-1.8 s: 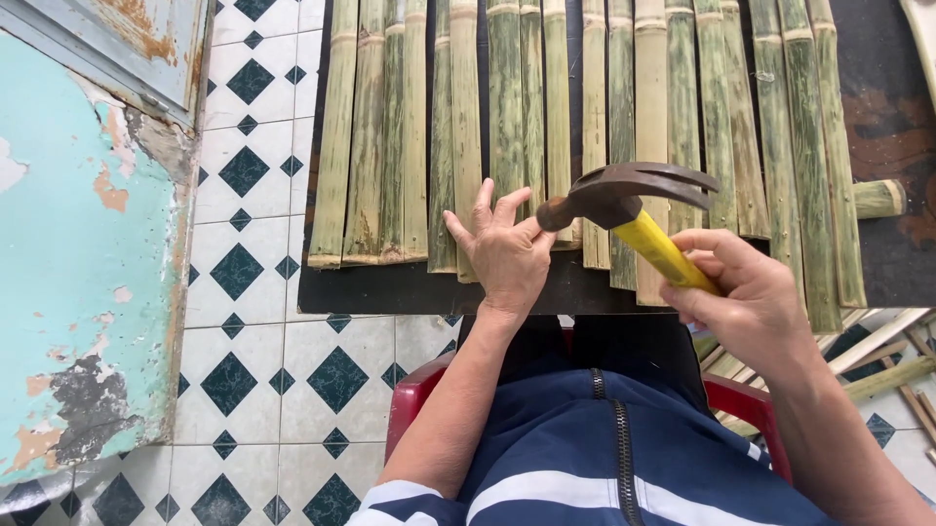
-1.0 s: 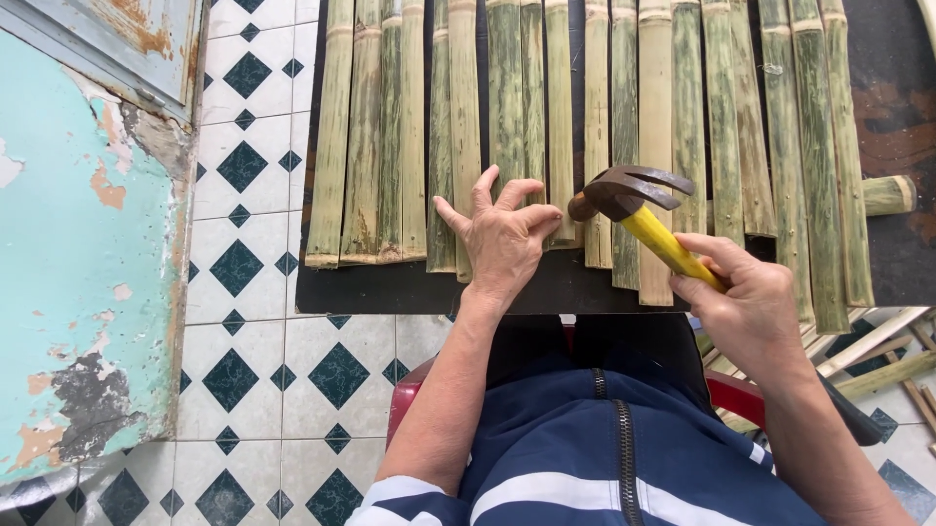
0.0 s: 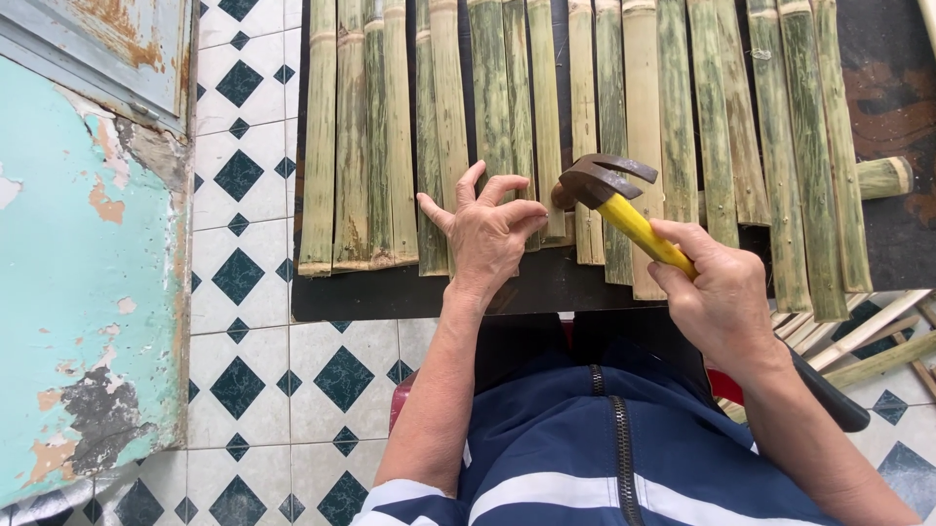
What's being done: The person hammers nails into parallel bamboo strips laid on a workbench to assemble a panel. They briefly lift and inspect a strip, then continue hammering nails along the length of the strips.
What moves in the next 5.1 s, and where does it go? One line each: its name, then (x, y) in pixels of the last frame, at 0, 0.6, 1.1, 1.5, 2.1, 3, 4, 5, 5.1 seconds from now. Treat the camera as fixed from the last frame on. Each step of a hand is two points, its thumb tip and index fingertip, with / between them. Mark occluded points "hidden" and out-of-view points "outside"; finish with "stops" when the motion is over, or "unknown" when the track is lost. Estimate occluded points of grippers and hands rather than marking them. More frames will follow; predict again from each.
claw hammer with yellow and black handle: (658, 245) (667, 243) (671, 241) (675, 240) (690, 233) (651, 257) (683, 246) (692, 244) (692, 244)
narrow pale green bamboo strip: (546, 94) (546, 94) (546, 94) (544, 97) (541, 91) (494, 108) (542, 104) (560, 101) (551, 103)
left hand: (546, 217)/(545, 220) (550, 267)/(555, 187) (513, 167)/(562, 173) (549, 166)/(555, 177) (546, 163)/(550, 168) (491, 202)/(504, 200) (560, 179)/(564, 183) (555, 188)/(565, 190) (554, 186)/(563, 190)
right hand: (652, 266)/(651, 225) (664, 270)/(667, 229) (670, 271)/(672, 227) (675, 271)/(676, 226) (688, 262)/(690, 221) (657, 279)/(652, 241) (691, 282)/(694, 237) (699, 282)/(702, 237) (700, 282)/(703, 236)

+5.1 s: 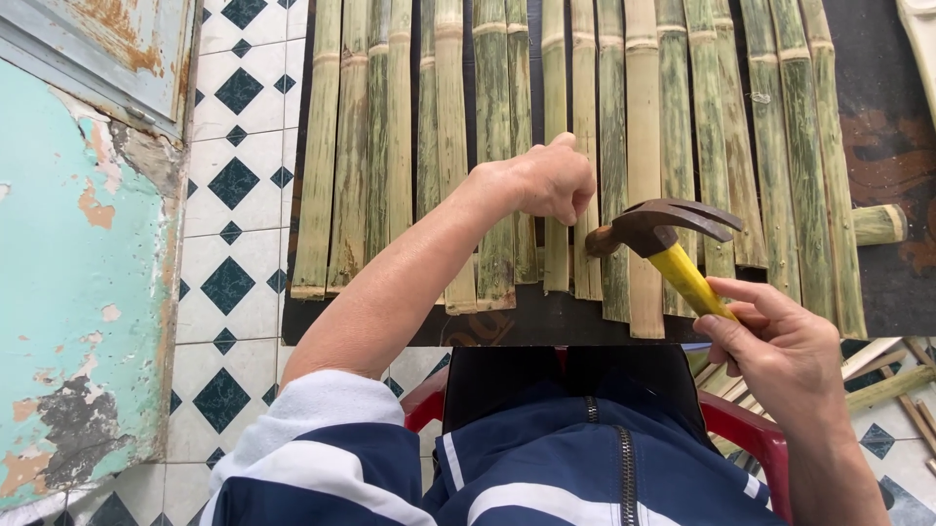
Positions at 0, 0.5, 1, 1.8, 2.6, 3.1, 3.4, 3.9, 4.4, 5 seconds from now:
claw hammer with yellow and black handle: (693, 286) (699, 289) (694, 293) (672, 304) (696, 292) (671, 300) (655, 301) (645, 294) (654, 292) (646, 292)
left hand: (556, 220)/(565, 224) (547, 218)/(551, 225) (552, 221)/(554, 219) (569, 215)/(563, 196) (542, 293)/(565, 232) (548, 288)/(567, 222) (556, 291)/(560, 209) stops
right hand: (701, 326)/(704, 279) (704, 330)/(708, 282) (704, 333)/(708, 286) (685, 337)/(686, 296) (706, 331)/(711, 286) (685, 337)/(687, 294) (671, 330)/(671, 291) (666, 324)/(660, 287) (672, 321)/(665, 284) (665, 318)/(658, 281)

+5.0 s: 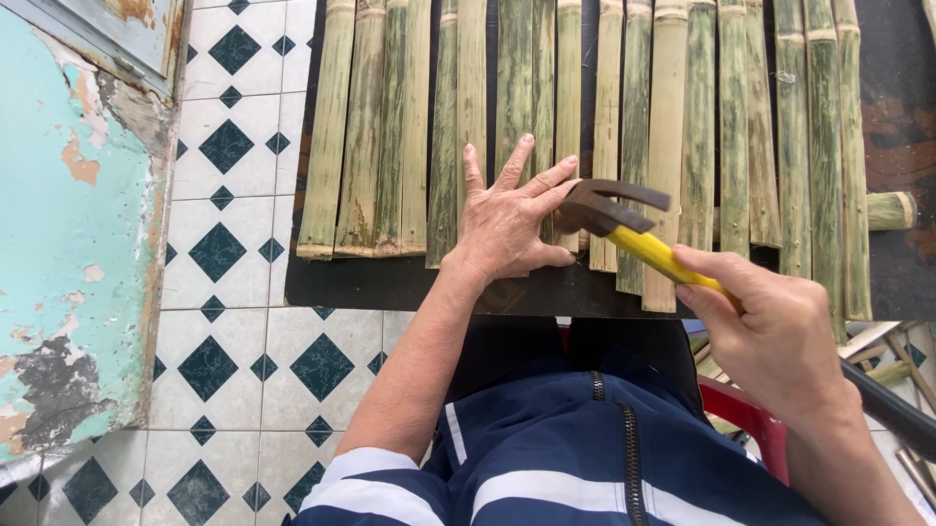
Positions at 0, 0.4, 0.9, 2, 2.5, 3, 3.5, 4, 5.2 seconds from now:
left hand: (574, 261)/(582, 177) (573, 262)/(582, 175) (572, 263)/(582, 176) (555, 272)/(579, 179) (567, 264)/(579, 179) stops
right hand: (686, 288)/(681, 251) (686, 285)/(681, 248) (688, 286)/(682, 246) (679, 284)/(677, 235) (669, 280)/(663, 230) (670, 275)/(663, 230) (672, 272)/(675, 239) (669, 269)/(664, 230) (668, 269)/(667, 230)

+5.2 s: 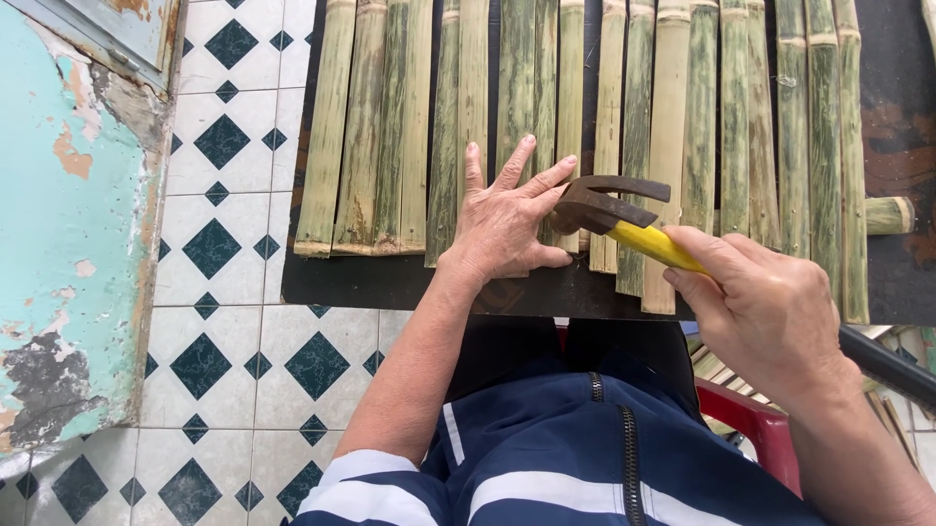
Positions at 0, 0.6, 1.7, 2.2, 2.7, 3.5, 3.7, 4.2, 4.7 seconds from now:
claw hammer with yellow and black handle: (668, 250) (666, 248) (668, 253) (601, 213) (441, 213) (456, 240) (447, 238) (453, 246) (451, 246)
left hand: (567, 262)/(569, 187) (568, 263)/(574, 187) (567, 264)/(584, 179) (603, 170)/(601, 148) (518, 193)/(510, 158) (538, 243)/(518, 221) (531, 239)/(515, 211) (541, 247)/(527, 220) (539, 244)/(521, 221)
right hand: (671, 270)/(671, 231) (671, 270)/(668, 229) (667, 271)/(669, 229) (594, 229)/(588, 195) (515, 160)/(524, 88) (517, 147)/(513, 96) stops

